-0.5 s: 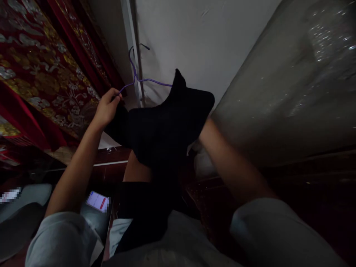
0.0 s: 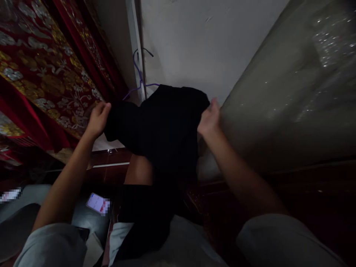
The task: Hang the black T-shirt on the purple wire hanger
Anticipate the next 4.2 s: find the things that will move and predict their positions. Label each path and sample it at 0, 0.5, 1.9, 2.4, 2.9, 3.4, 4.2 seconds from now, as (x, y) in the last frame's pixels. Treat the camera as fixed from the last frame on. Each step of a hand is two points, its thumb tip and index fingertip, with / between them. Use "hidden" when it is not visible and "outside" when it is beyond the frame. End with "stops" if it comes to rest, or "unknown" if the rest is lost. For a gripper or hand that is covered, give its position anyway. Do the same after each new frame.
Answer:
black T-shirt: (164, 135) (154, 155) (153, 137) (157, 131) (152, 134) stops
purple wire hanger: (142, 89) (98, 97) (146, 84) (149, 89) stops
left hand: (113, 103)/(110, 114) (110, 89)/(117, 101) (145, 140)/(145, 131) (154, 154)/(155, 153) (154, 155)/(149, 148) (154, 157)/(151, 149) (155, 157)/(150, 153)
right hand: (204, 86)/(182, 95) (182, 96)/(156, 119) (183, 108)/(187, 93) (163, 144)/(167, 138) (154, 154)/(157, 156) (154, 156)/(157, 160) (158, 158)/(159, 161)

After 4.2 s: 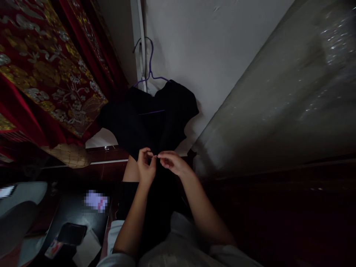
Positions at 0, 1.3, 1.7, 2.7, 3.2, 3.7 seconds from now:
black T-shirt: (151, 132) (152, 137) (145, 142) (168, 173) (159, 138) (163, 136)
purple wire hanger: (151, 84) (151, 84) (151, 84) (151, 84) (151, 84) (163, 82)
left hand: (156, 155)/(151, 150) (124, 95)/(121, 96) unknown
right hand: (159, 156)/(160, 159) (150, 119)/(151, 122) (159, 150)/(162, 155) (166, 150)/(174, 150) (161, 95)/(160, 98) (174, 108)/(184, 113)

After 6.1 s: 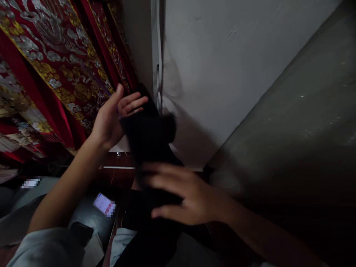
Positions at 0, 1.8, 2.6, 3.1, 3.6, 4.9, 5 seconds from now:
black T-shirt: (151, 152) (166, 146) (162, 142) (161, 143) (160, 144) (158, 140) (161, 139)
purple wire hanger: (111, 98) (157, 101) stops
left hand: (125, 94)/(143, 99) (156, 171)/(147, 157) (164, 171)/(166, 168) (160, 172)/(162, 171) (164, 176)/(164, 176) unknown
right hand: (158, 213)/(145, 179) (214, 129)/(216, 125) (164, 165)/(165, 174) (162, 169)/(164, 171) (164, 146)/(167, 152) (152, 148)/(155, 155) (155, 150)/(157, 157)

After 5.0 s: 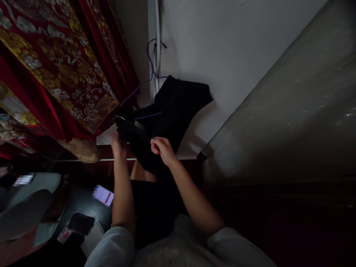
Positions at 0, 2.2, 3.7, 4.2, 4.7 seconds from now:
black T-shirt: (159, 128) (162, 146) (175, 128) (171, 130) (167, 126)
purple wire hanger: (154, 83) (154, 83) (157, 73) (151, 77) (112, 79)
right hand: (153, 140)/(155, 147) (180, 107)/(183, 110) unknown

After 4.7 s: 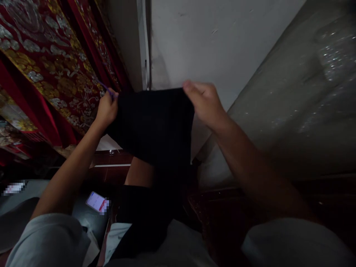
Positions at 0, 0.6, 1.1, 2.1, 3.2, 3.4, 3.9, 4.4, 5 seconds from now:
black T-shirt: (159, 133) (142, 169) (150, 147) (159, 142) (158, 135) (158, 135) (157, 134) (156, 134) (158, 140)
purple wire hanger: (108, 90) (123, 119) (152, 101) (153, 94) (156, 94) stops
left hand: (119, 93)/(117, 98) (145, 125)/(148, 133) unknown
right hand: (182, 81)/(185, 102) (150, 144)/(146, 113) (174, 124)/(177, 99) (178, 123)/(178, 118) (156, 155)/(157, 157) (156, 155)/(157, 158) (153, 155)/(154, 161) (159, 89)/(160, 102) (158, 115)/(162, 124)

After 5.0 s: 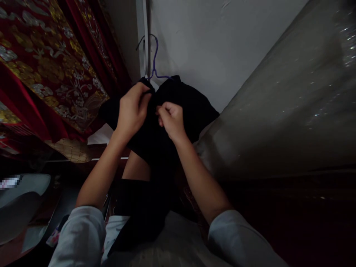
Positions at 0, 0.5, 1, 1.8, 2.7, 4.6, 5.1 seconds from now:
black T-shirt: (156, 133) (149, 132) (157, 172) (156, 149) (149, 145) (166, 140) (175, 128)
purple wire hanger: (155, 79) (155, 79) (155, 79) (155, 79) (155, 79) (146, 80) (151, 75)
left hand: (154, 92)/(150, 96) (101, 136)/(106, 133) (148, 135)/(151, 136) (126, 154)/(124, 153) (115, 135)/(111, 140) (128, 83)/(130, 89) (134, 81)/(140, 85)
right hand: (155, 106)/(160, 116) (157, 145)/(161, 152) (150, 154)/(149, 141) (176, 106)/(171, 108) (155, 106)/(151, 113) unknown

